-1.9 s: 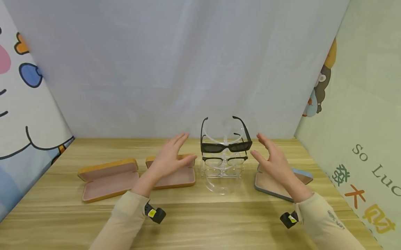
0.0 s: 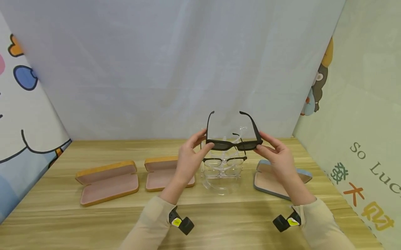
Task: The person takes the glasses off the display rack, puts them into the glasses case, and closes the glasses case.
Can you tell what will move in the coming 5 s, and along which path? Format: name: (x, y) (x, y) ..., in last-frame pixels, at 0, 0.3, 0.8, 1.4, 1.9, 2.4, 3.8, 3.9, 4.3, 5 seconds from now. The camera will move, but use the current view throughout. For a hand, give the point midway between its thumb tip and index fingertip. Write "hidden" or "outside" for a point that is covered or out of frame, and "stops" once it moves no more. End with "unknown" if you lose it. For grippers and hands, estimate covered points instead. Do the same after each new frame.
black sunglasses: (234, 145) (244, 147) (258, 154) (269, 161) (277, 166) (282, 172) (286, 182) stops
left hand: (208, 135) (215, 138) (228, 142) (239, 148) (249, 156) (259, 164) (258, 172) stops
right hand: (252, 138) (261, 139) (275, 146) (285, 153) (291, 158) (294, 163) (298, 179) (297, 180) (295, 182) (296, 183)

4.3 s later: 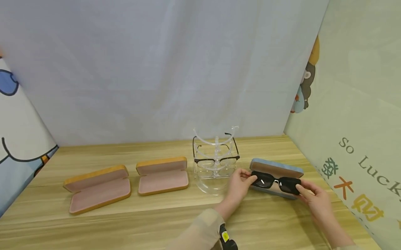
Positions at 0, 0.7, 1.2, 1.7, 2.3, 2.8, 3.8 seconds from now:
left hand: (248, 173) (249, 172) (249, 174) (249, 172) (251, 164) (254, 164) (250, 173)
right hand: (288, 179) (289, 180) (288, 181) (290, 180) (294, 169) (290, 170) (290, 182)

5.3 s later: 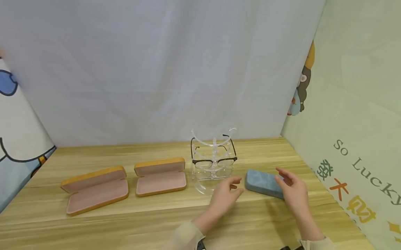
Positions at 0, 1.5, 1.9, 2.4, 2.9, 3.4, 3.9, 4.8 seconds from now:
left hand: (237, 180) (198, 158) (193, 158) (192, 157) (192, 156) (192, 154) (189, 151) (184, 150)
right hand: (269, 169) (233, 155) (230, 157) (228, 157) (229, 158) (232, 153) (234, 151) (238, 157)

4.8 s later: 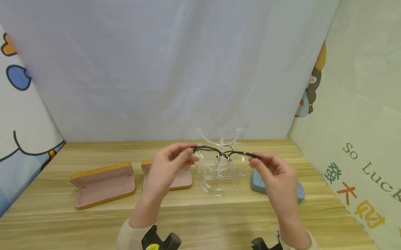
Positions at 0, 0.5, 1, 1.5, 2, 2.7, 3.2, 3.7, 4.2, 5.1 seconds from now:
black half-rim glasses: (223, 156) (222, 156) (221, 156) (220, 157) (211, 162) (183, 171) (174, 173) (168, 174) stops
left hand: (193, 147) (192, 146) (192, 147) (193, 148) (184, 158) (162, 166) (153, 167) (148, 167) (148, 169) (149, 174)
right hand: (247, 156) (244, 155) (242, 154) (240, 154) (229, 156) (203, 166) (193, 167) (187, 168) (184, 170) (185, 172)

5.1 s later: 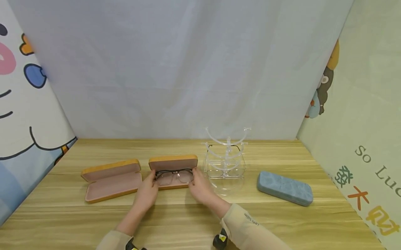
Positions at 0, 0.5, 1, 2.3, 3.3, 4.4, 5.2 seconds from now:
left hand: (155, 172) (153, 163) (156, 163) (157, 165) (155, 173) (202, 168) (205, 167)
right hand: (191, 171) (192, 166) (191, 163) (190, 166) (190, 172) (232, 166) (239, 164)

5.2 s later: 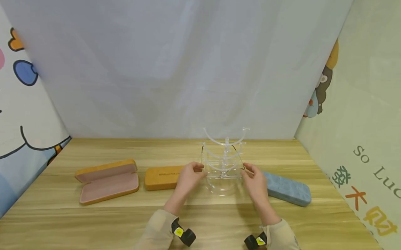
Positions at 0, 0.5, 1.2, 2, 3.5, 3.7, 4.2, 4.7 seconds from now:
left hand: (203, 168) (202, 168) (197, 161) (195, 156) (195, 157) (195, 158) (193, 158) (190, 156)
right hand: (237, 164) (237, 165) (235, 165) (241, 160) (250, 162) (249, 161) (244, 161) (240, 162)

